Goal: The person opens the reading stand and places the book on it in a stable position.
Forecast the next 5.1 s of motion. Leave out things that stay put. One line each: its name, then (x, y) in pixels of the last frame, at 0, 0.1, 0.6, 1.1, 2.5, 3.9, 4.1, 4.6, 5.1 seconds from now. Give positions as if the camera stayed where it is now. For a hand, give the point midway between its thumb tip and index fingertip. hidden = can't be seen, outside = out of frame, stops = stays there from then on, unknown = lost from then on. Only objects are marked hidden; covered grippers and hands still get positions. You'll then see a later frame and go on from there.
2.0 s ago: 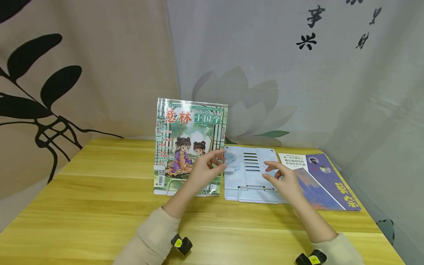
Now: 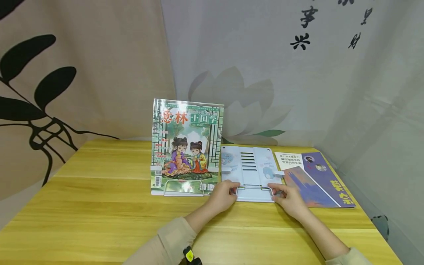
light blue folding reading stand: (250, 173) (251, 173) (251, 174) (251, 175) (251, 174) (256, 168) (256, 167) (259, 166) (261, 169)
left hand: (233, 190) (234, 190) (236, 192) (236, 189) (232, 163) (235, 164) (236, 162) (237, 157) (232, 151)
right hand: (266, 191) (266, 192) (267, 193) (267, 187) (267, 166) (272, 161) (273, 160) (276, 155) (278, 151)

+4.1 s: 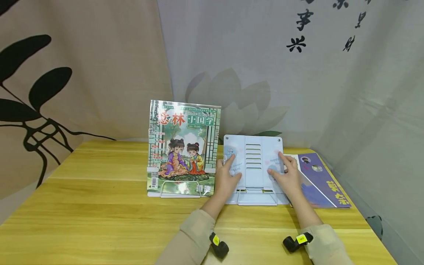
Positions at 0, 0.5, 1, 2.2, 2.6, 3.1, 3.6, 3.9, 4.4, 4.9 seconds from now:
light blue folding reading stand: (253, 168) (256, 167) (257, 170) (263, 176) (266, 185) (271, 185) (273, 183) (274, 181) stops
left hand: (233, 164) (234, 158) (229, 152) (249, 176) (261, 186) (268, 194) (249, 191) (246, 195) (244, 200) (244, 200)
right hand: (270, 161) (273, 156) (274, 152) (269, 145) (268, 145) (269, 148) (270, 146) stops

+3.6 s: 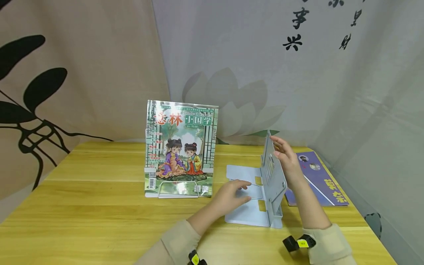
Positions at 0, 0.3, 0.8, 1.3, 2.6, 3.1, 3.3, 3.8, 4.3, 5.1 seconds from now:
light blue folding reading stand: (271, 183) (272, 180) (272, 178) (272, 179) (262, 182) (262, 182) (262, 182) (262, 184) (264, 185) (259, 184)
left hand: (247, 190) (244, 194) (243, 200) (242, 199) (240, 196) (241, 194) (241, 187) (259, 185) (260, 185) (240, 171)
right hand: (268, 145) (268, 143) (268, 142) (268, 142) (243, 148) (245, 146) (245, 142) (238, 138) (240, 139) (257, 143)

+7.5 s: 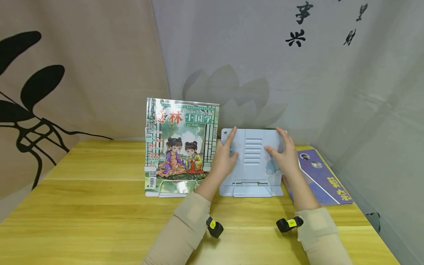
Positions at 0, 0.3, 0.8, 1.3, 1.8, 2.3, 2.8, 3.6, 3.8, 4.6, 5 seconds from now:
purple and white art book: (313, 176) (313, 176) (313, 176) (313, 176) (313, 176) (312, 178) (311, 179) (317, 183) (317, 182) (326, 178) (323, 169)
left hand: (233, 140) (233, 148) (244, 173) (275, 193) (283, 193) (288, 191) (288, 191) (292, 195) (292, 195) (292, 190) (284, 179)
right hand: (267, 138) (268, 143) (277, 155) (296, 166) (315, 169) (323, 175) (322, 180) (323, 185) (324, 185) (337, 168) (338, 160)

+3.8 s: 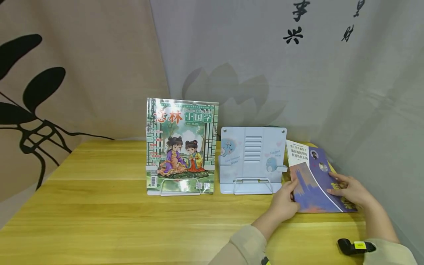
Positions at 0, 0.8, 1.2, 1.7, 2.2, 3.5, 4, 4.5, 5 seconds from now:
purple and white art book: (316, 177) (323, 173) (319, 164) (304, 154) (288, 140) (260, 130) (259, 136) (256, 143) (256, 147)
left hand: (292, 192) (292, 187) (284, 176) (267, 159) (249, 145) (225, 136) (225, 138) (225, 140) (227, 143)
right hand: (324, 181) (337, 165) (337, 157) (325, 151) (308, 140) (279, 129) (277, 134) (274, 138) (275, 141)

